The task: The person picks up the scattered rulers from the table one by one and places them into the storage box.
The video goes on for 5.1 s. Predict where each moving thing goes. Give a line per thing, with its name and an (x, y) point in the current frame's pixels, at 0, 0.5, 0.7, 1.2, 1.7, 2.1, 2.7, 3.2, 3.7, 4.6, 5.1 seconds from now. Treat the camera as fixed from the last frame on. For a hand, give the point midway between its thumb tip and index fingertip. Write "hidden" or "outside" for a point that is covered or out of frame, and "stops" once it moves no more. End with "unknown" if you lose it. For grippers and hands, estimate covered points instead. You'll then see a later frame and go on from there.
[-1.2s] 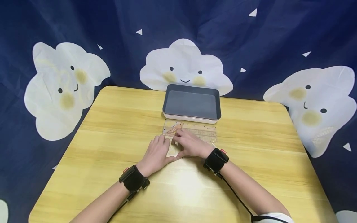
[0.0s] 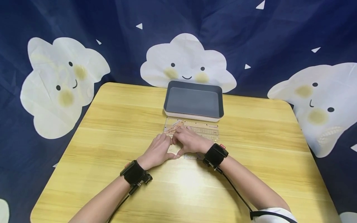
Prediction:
clear triangle set square: (173, 149) (176, 148) (177, 148) (176, 149) (175, 150) (176, 149) (180, 144) (190, 139) (195, 139) (200, 134) (204, 132)
left hand: (173, 152) (176, 151) (176, 150) (174, 153) (176, 152) (175, 151) (177, 146) (187, 141) (192, 138) (197, 131) (201, 130)
right hand: (176, 152) (180, 147) (179, 148) (177, 149) (177, 152) (178, 151) (182, 145) (192, 141) (198, 133) (204, 127) (208, 124)

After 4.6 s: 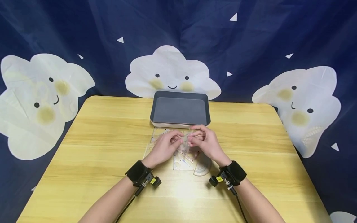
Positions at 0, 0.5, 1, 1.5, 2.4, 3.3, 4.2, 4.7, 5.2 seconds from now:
clear triangle set square: (186, 142) (190, 140) (194, 136) (196, 130) (199, 121) stops
left hand: (184, 139) (188, 138) (191, 132) (193, 128) (197, 120) (197, 115) (197, 118) (195, 118) (196, 113)
right hand: (190, 134) (194, 132) (199, 126) (200, 122) (202, 114) (203, 113) (201, 119) stops

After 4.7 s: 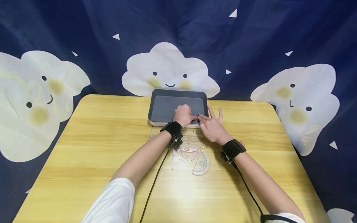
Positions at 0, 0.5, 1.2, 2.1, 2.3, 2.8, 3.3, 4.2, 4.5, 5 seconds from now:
blue-tinted triangle set square: (178, 164) (178, 164) (178, 164) (178, 164) (178, 164) (178, 163) (177, 163) (178, 159) (178, 153) (181, 141)
left hand: (194, 117) (195, 112) (196, 122) (182, 155) (179, 160) (175, 164) (174, 164) (175, 163) (176, 153) (178, 146)
right hand: (199, 119) (198, 117) (193, 127) (187, 156) (185, 161) (182, 166) (179, 167) (179, 165) (181, 158) (183, 147)

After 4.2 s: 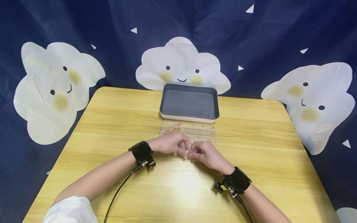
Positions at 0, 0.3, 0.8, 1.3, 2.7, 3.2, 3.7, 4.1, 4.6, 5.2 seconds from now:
blue-tinted triangle set square: (188, 151) (189, 145) (192, 134) (195, 130) (203, 116) (203, 112) (202, 106) (200, 103) (200, 105) (200, 108)
left hand: (186, 155) (187, 146) (190, 139) (192, 129) (201, 116) (201, 110) (201, 104) (199, 100) (199, 104) (199, 107)
right hand: (189, 157) (191, 150) (194, 140) (200, 133) (207, 117) (209, 108) (209, 101) (208, 100) (209, 102) (211, 106)

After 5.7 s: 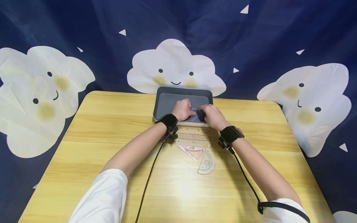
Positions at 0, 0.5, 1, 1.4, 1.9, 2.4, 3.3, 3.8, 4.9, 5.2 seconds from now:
clear semicircular protractor: (206, 163) (206, 163) (206, 163) (206, 163) (206, 163) (206, 163) (211, 161) (213, 163) (215, 166) (216, 163)
left hand: (193, 111) (193, 111) (193, 112) (199, 120) (210, 139) (207, 163) (210, 163) (213, 165) (216, 168) (214, 163)
right hand: (203, 112) (203, 112) (206, 116) (211, 127) (214, 142) (211, 158) (213, 161) (213, 163) (217, 169) (217, 168)

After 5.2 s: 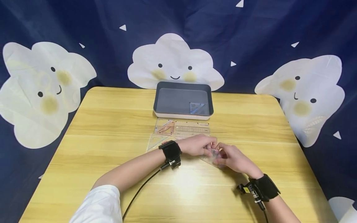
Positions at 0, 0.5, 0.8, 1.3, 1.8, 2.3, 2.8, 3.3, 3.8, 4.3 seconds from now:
clear semicircular protractor: (214, 154) (211, 145) (206, 138) (200, 127) (192, 109) (186, 99) (184, 99) (181, 102) (182, 105) (183, 107)
left hand: (213, 154) (212, 142) (208, 135) (200, 123) (190, 106) (183, 96) (180, 97) (178, 101) (178, 105) (179, 106)
right hand: (215, 159) (216, 143) (214, 133) (209, 117) (198, 99) (193, 94) (190, 95) (187, 97) (190, 99) (191, 99)

